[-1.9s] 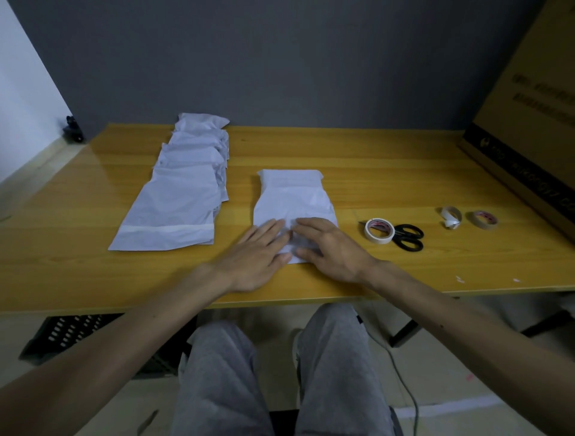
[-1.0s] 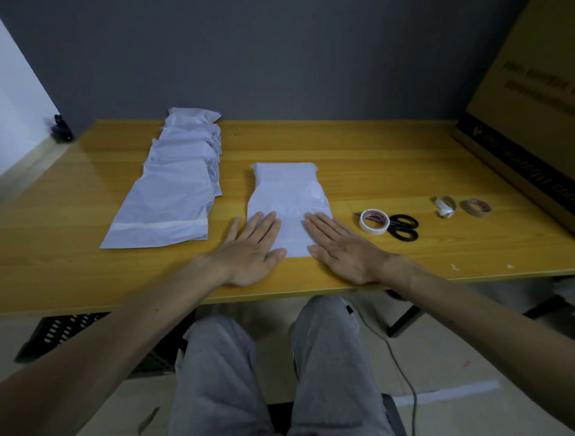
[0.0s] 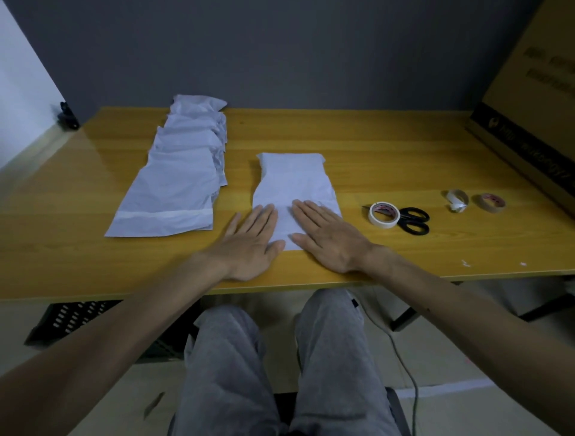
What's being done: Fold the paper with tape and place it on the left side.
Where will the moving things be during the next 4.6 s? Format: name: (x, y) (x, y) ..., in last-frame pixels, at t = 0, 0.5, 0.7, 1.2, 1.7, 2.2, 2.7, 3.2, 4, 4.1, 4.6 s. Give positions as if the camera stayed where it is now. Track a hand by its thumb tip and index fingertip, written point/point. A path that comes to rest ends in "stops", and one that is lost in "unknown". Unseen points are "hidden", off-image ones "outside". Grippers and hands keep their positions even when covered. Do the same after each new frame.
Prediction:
white tape roll: (384, 214) (384, 214) (384, 214) (384, 214) (384, 217) (344, 210) (327, 209) (316, 207) (311, 202) (311, 203) (305, 206)
left hand: (282, 239)/(277, 210) (292, 234)/(292, 207) (292, 236)/(294, 209) (293, 237)/(294, 210) (299, 230)/(294, 214) (331, 217)/(331, 186) (320, 208)/(319, 200) (312, 210)/(306, 191) (300, 192)/(297, 203) (296, 192)/(294, 205) (282, 192)/(282, 204)
right hand: (293, 234)/(292, 204) (294, 234)/(294, 204) (294, 235)/(294, 204) (339, 230)/(335, 201) (391, 230)/(379, 219) (344, 207)/(334, 204) (327, 204)/(324, 209) (323, 203)/(316, 207) (310, 205)/(305, 201) (309, 207)/(305, 202) (316, 211)/(312, 214)

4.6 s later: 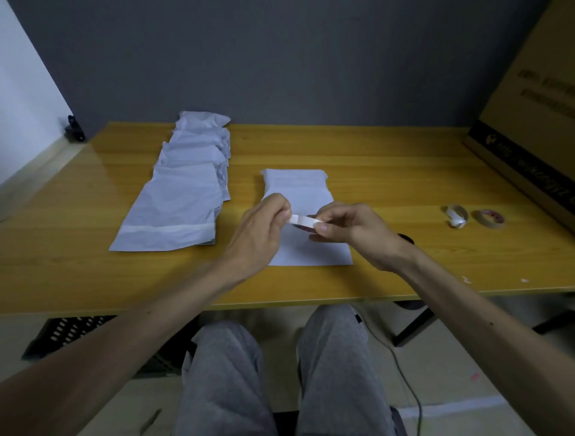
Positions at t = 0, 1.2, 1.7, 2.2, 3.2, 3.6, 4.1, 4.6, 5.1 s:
white tape roll: (306, 223) (265, 231) (262, 232) (263, 233) (263, 235) (267, 235) (270, 235) (272, 234) (280, 236)
left hand: (283, 209)/(283, 220) (246, 248)/(250, 246) (256, 257)/(255, 258) (259, 266)/(258, 261) (260, 267)/(260, 239) (271, 264)/(260, 245) (268, 260)/(263, 237) (271, 270)/(264, 238) (270, 267)/(265, 236)
right hand: (316, 228)/(313, 230) (274, 239)/(272, 221) (271, 239)/(268, 224) (272, 239)/(268, 223) (270, 240)/(266, 228) (277, 234)/(272, 225) (279, 238)/(272, 221) (281, 234)/(277, 217) (291, 231)/(279, 220)

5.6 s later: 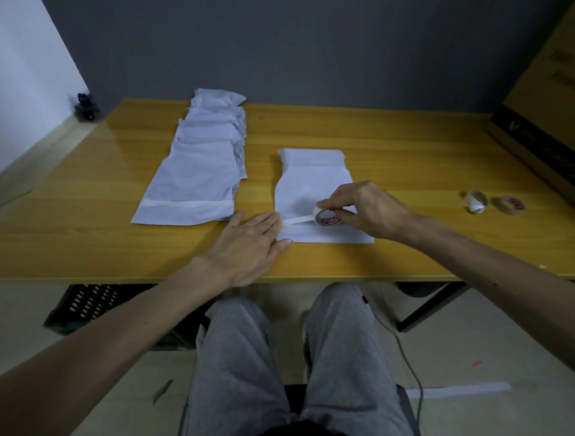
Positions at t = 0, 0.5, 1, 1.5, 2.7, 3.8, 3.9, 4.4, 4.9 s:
white tape roll: (327, 215) (337, 216) (332, 216) (323, 215) (324, 214) (368, 217) (370, 217) (373, 217) (363, 217)
left hand: (289, 239)/(284, 214) (286, 237)/(285, 213) (292, 234)/(290, 217) (289, 238)/(286, 214) (324, 245)/(310, 212) stops
right hand: (337, 211)/(317, 204) (359, 203)/(321, 205) (346, 206)/(327, 211) (337, 207)/(313, 203) (331, 212)/(318, 196) (379, 213)/(366, 200) (381, 212)/(375, 204) (388, 215)/(368, 216) (386, 212)/(353, 209)

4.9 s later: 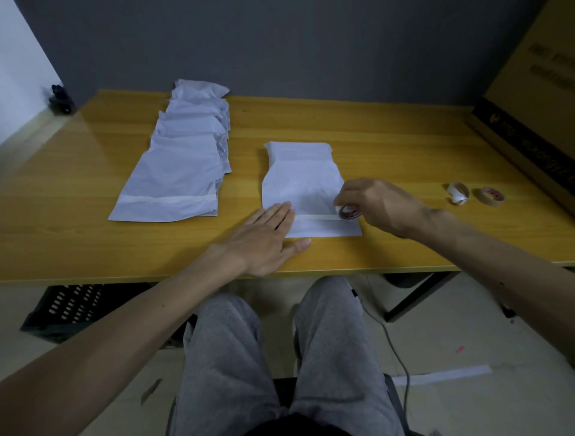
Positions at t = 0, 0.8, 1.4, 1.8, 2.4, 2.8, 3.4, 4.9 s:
white tape roll: (349, 210) (331, 213) (330, 213) (334, 215) (356, 217) (353, 213) (347, 215) (354, 214)
left hand: (307, 242)/(294, 207) (306, 229)/(276, 195) (322, 238)/(310, 208) (322, 241)/(309, 209) (320, 240)/(309, 208) (321, 240)/(309, 208) (319, 239)/(309, 206) (345, 245)/(332, 216)
right hand: (371, 205)/(338, 202) (332, 208)/(322, 206) (336, 206)/(325, 197) (346, 210)/(327, 199) (374, 214)/(343, 209) (371, 208)/(339, 196) (350, 209)/(336, 206) (366, 210)/(349, 201)

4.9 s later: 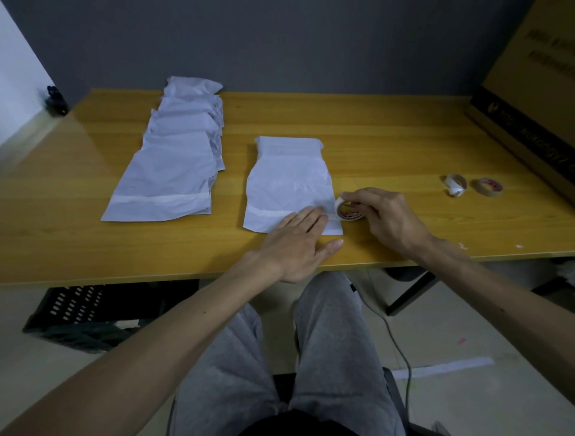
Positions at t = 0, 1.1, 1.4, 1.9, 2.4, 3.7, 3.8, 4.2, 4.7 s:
white paper bag: (290, 184) (290, 184) (293, 176) (298, 174) (299, 175) (308, 171) (308, 171) (308, 171) (306, 167)
white tape roll: (349, 209) (350, 196) (356, 182) (359, 178) (361, 174) (331, 192) (331, 194) (358, 182) (378, 191)
black-handled scissors: (398, 213) (398, 213) (395, 214) (411, 209) (405, 209) (398, 211) (399, 207) (408, 208) (408, 208)
left hand: (340, 240)/(327, 211) (343, 189)/(341, 186) (346, 174)/(345, 175) (349, 169)/(346, 170) (350, 165)/(347, 167) (323, 192)/(317, 193) (322, 193)/(317, 194) (348, 179)/(342, 178) (348, 207)/(352, 196)
right hand: (361, 205)/(344, 195) (387, 186)/(381, 181) (395, 213)/(398, 208) (399, 218)/(420, 226) (391, 210)/(411, 220) (394, 213)/(407, 227) (396, 211)/(409, 220) (362, 179)/(363, 182) (388, 180)/(395, 180)

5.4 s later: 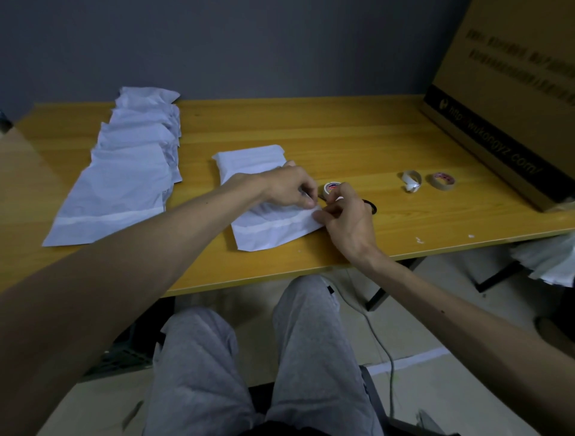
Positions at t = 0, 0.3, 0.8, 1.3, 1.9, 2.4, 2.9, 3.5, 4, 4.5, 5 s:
white paper bag: (257, 170) (258, 171) (256, 174) (252, 178) (252, 185) (256, 197) (254, 188) (247, 174) (248, 171) (249, 185) (255, 188)
left hand: (314, 202)/(313, 205) (314, 200)/(315, 204) (316, 200)/(313, 198) (317, 201)/(318, 198) (313, 202)/(311, 206) (248, 219)/(253, 202) (233, 208)/(235, 192) (223, 215)/(224, 201) (222, 216)/(227, 191) stops
right hand: (319, 212)/(330, 204) (324, 210)/(322, 203) (320, 206)/(320, 199) (317, 203)/(317, 208) (320, 213)/(312, 214) (323, 204)/(329, 212) (265, 217)/(261, 204) (230, 214)/(242, 176) (226, 212)/(243, 167) (240, 217)/(272, 164) (267, 215)/(294, 175)

